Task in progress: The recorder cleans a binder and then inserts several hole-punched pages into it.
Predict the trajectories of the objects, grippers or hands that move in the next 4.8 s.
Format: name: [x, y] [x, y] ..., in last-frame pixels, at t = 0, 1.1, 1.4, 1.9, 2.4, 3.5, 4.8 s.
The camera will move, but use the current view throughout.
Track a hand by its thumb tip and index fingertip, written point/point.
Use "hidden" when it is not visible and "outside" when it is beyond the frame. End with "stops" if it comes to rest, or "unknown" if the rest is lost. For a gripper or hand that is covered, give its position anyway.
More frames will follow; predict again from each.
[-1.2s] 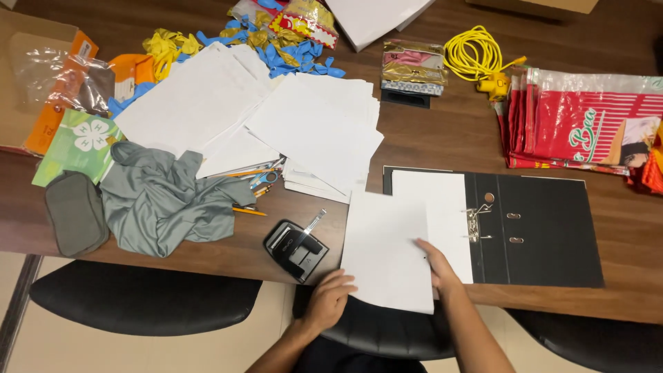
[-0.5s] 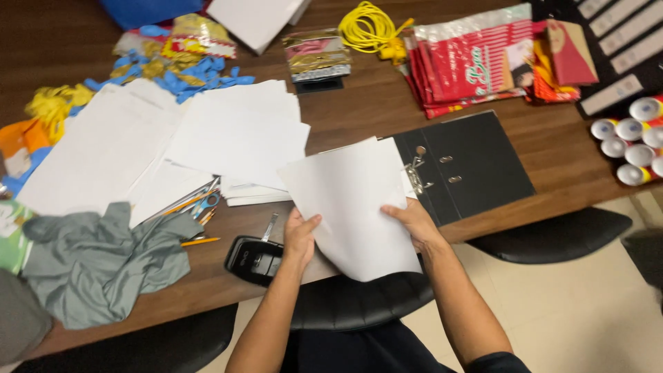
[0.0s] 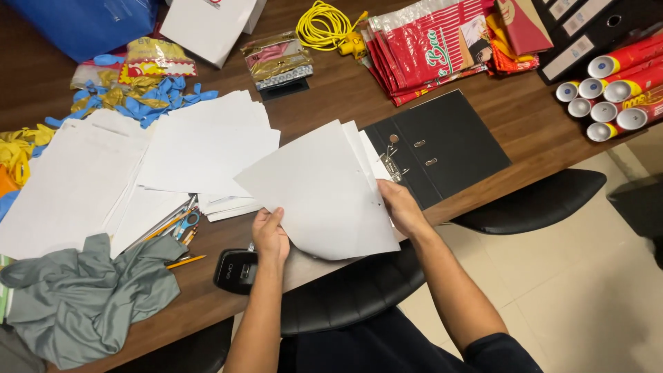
hole-punched white sheets: [323, 193] [344, 193] [355, 186] [359, 183] [361, 180] [358, 183] [358, 187]
bunch of white paper sheets: [211, 147] [211, 147] [211, 147] [211, 147] [211, 147] [211, 147] [228, 163]
left hand: [280, 210]/[276, 205] [324, 217]/[322, 213] [337, 204]/[333, 202] [343, 200]/[340, 199] [352, 192]/[350, 192] [348, 239]/[336, 225] [280, 204]/[283, 200]
right hand: [382, 183]/[367, 185] [391, 215]/[386, 218] [398, 208]/[391, 210] [398, 205]/[389, 206] [388, 185]/[382, 193] [397, 206]/[396, 194] [348, 241]/[345, 235]

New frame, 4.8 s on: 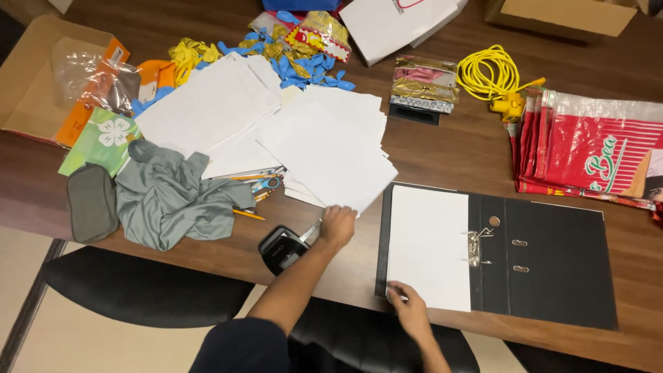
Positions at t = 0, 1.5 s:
bunch of white paper sheets: [330, 159] [366, 229]
left hand: [351, 218]/[355, 215] [323, 229]/[331, 221]
right hand: [390, 290]/[390, 282] [429, 277]/[421, 273]

